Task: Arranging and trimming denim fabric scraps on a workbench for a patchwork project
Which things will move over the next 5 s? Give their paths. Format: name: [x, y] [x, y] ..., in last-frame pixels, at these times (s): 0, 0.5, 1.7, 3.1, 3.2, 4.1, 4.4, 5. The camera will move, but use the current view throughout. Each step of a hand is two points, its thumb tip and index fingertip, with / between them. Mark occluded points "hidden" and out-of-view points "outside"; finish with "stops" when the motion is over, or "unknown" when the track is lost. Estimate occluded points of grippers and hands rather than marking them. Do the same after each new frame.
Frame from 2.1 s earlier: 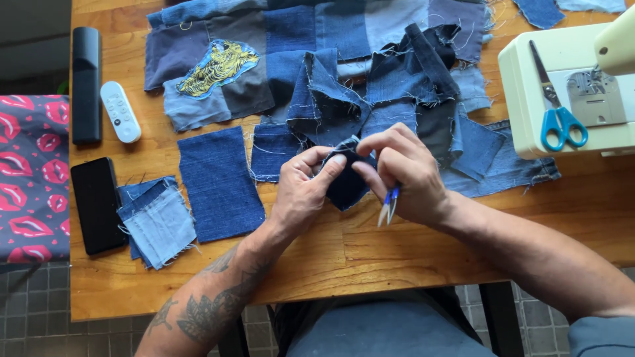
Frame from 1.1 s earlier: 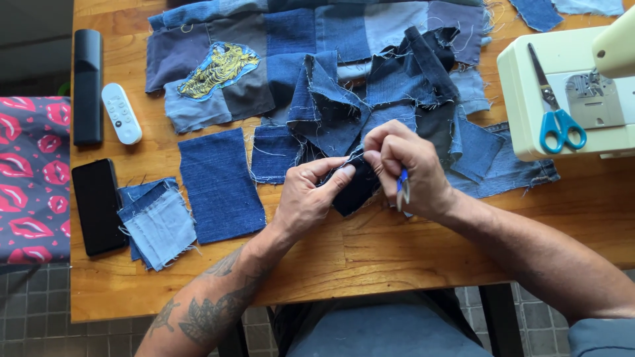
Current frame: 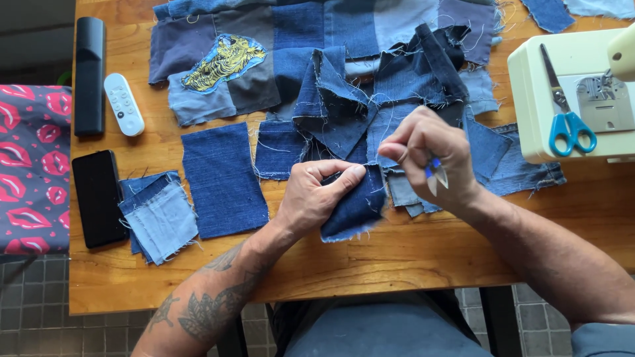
small dark denim scrap with lighter reverse: [355, 203] [354, 205] [372, 177] [352, 184] [355, 186] [353, 180] stops
blue-handled thread snips: [435, 174] [422, 174] [404, 234] [399, 190] [400, 190] [411, 178] [400, 188] [410, 179]
left hand: [361, 169]/[364, 168] [362, 172]/[367, 168] [354, 175]/[336, 165] [358, 176]/[354, 150] [358, 177]/[355, 148] [350, 165]/[347, 157] [348, 167]/[345, 158] [342, 158]/[340, 152]
right hand: [379, 145]/[419, 168] [368, 161]/[406, 175] [391, 193]/[390, 203] [364, 170]/[361, 162] [363, 170]/[360, 166] [378, 152]/[377, 148] [369, 159]/[367, 154] [380, 149]/[378, 145]

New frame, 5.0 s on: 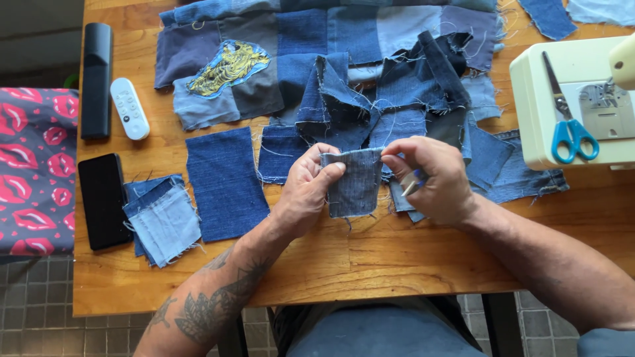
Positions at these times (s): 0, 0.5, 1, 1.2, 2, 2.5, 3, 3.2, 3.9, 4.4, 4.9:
small dark denim scrap with lighter reverse: [353, 182] [350, 177] [362, 184] [372, 182] [370, 207] [378, 197] [371, 204] [376, 190] [381, 143] [349, 172] [358, 179]
blue-handled thread snips: [412, 185] [416, 191] [410, 170] [422, 171] [425, 174] [426, 177] [401, 198] [409, 188] [434, 155] [379, 235] hidden
left hand: [345, 164]/[342, 158] [335, 158]/[335, 152] [355, 170]/[352, 159] [358, 175]/[351, 165] [363, 199]/[372, 184] [365, 214]/[371, 164] [371, 223]/[376, 166] [365, 194]/[368, 150] [336, 153]/[336, 169] [366, 185]/[366, 151] [355, 170]/[360, 183]
right hand: [382, 155]/[381, 151] [373, 168]/[372, 158] [371, 177]/[381, 137] [385, 156]/[393, 165] [372, 177]/[365, 168] [385, 174]/[391, 173] [378, 174]/[374, 172] [376, 176]/[377, 139] [399, 154]/[408, 142] [372, 206]/[360, 205] [384, 173]/[382, 174]

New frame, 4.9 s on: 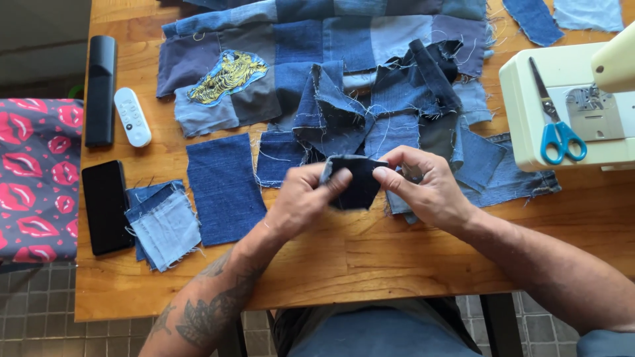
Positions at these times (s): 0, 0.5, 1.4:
left hand: [351, 172]/[356, 186] [339, 164]/[335, 158] [346, 173]/[341, 165]
right hand: [379, 175]/[377, 177] [389, 155]/[370, 161] [385, 165]/[369, 164]

